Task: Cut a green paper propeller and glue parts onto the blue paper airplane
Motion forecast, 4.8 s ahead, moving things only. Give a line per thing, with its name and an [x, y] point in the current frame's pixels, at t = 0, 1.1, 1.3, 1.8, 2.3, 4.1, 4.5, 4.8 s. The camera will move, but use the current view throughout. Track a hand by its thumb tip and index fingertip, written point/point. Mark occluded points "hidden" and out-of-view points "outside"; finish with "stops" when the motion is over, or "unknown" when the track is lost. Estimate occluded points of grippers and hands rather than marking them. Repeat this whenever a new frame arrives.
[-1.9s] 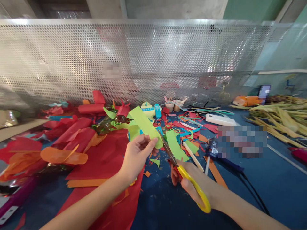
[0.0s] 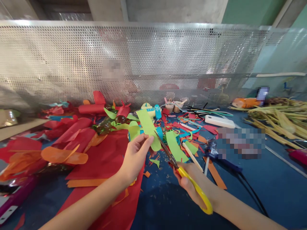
light green paper strip: [149, 130] [148, 128] [149, 130] [154, 134] [154, 134] [157, 141] stops
left hand: [154, 137]/[153, 144] [153, 135]/[154, 140] [154, 137]/[155, 143] [159, 140]/[158, 148] [159, 140]/[160, 145] [163, 144]/[161, 155] stops
right hand: [180, 178]/[184, 184] [181, 178]/[183, 185] [182, 181]/[177, 186] [183, 182]/[177, 184] [183, 180]/[182, 182] unknown

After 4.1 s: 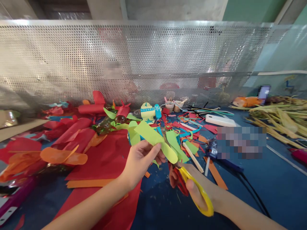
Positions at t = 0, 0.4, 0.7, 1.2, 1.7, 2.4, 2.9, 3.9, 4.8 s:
left hand: [163, 145]/[161, 156] [164, 146]/[163, 155] [163, 144]/[162, 155] [161, 144]/[162, 152] [159, 144]/[158, 153] [156, 141]/[154, 148] [154, 140]/[151, 148] [154, 138]/[151, 144] [163, 145]/[161, 151]

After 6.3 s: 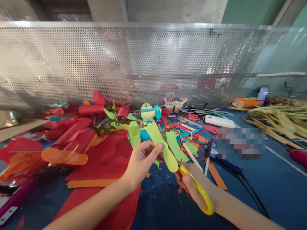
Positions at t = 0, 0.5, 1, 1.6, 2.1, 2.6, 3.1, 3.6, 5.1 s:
light green paper strip: [163, 146] [161, 147] [163, 153] [163, 154] [166, 155] [166, 155] [166, 155] [165, 156] [149, 151]
left hand: [164, 146]/[162, 153] [160, 141]/[161, 148] [161, 142]/[160, 148] [160, 143]/[160, 147] [162, 145]/[162, 148] [162, 144]/[162, 149] [163, 145]/[162, 148] [161, 144]/[160, 149] [156, 138]/[155, 144]
right hand: [182, 175]/[181, 183] [182, 176]/[182, 183] [182, 184]/[175, 185] [180, 182]/[175, 185] [180, 177]/[176, 183] [183, 181]/[181, 186] [182, 179]/[183, 187] [183, 177]/[183, 184] [181, 174]/[184, 182]

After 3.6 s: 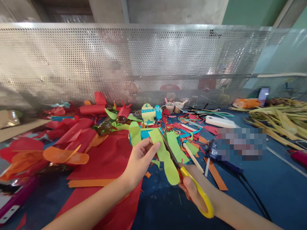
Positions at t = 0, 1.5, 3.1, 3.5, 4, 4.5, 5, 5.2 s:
light green paper strip: [166, 156] [150, 151] [150, 138] [151, 139] [149, 144] [148, 148] [146, 150] [146, 150]
yellow-handled scissors: [181, 169] [182, 168] hidden [178, 176] stops
left hand: [162, 144]/[161, 149] [157, 138]/[156, 144] [156, 139]/[160, 151] [156, 143]/[151, 140] [158, 143]/[152, 145] [159, 145]/[153, 149] stops

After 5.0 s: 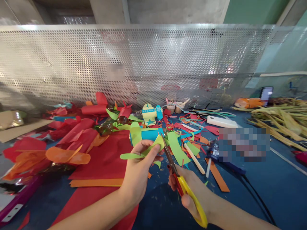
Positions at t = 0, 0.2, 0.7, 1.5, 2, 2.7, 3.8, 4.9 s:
light green paper strip: [146, 151] [146, 151] [147, 150] [145, 147] [138, 147] [141, 140] [138, 134] [139, 135]
yellow-handled scissors: [178, 178] [178, 177] [180, 176] [181, 174] [181, 173] [181, 172] stops
left hand: [160, 146]/[154, 148] [160, 146]/[154, 148] [160, 146]/[155, 148] [157, 144]/[152, 142] [154, 140]/[148, 136] [160, 142]/[158, 142] [159, 142]/[152, 145] [159, 140]/[158, 145]
right hand: [185, 203]/[173, 188] [185, 202]/[173, 188] [186, 196]/[177, 187] [183, 192]/[182, 188] [181, 187]/[183, 187] [182, 185]/[183, 186] [181, 184]/[182, 187] [183, 191]/[179, 187]

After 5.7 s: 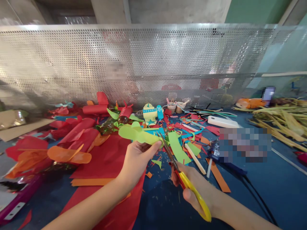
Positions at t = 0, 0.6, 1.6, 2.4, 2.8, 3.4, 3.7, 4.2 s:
light green paper strip: [141, 136] [144, 138] [145, 136] [145, 131] [148, 129] stops
left hand: [163, 143]/[162, 141] [165, 145]/[165, 144] [163, 145]/[163, 145] [163, 146]/[162, 145] [161, 142]/[156, 149] [161, 143]/[155, 150] [159, 140]/[155, 147] [159, 139]/[153, 148]

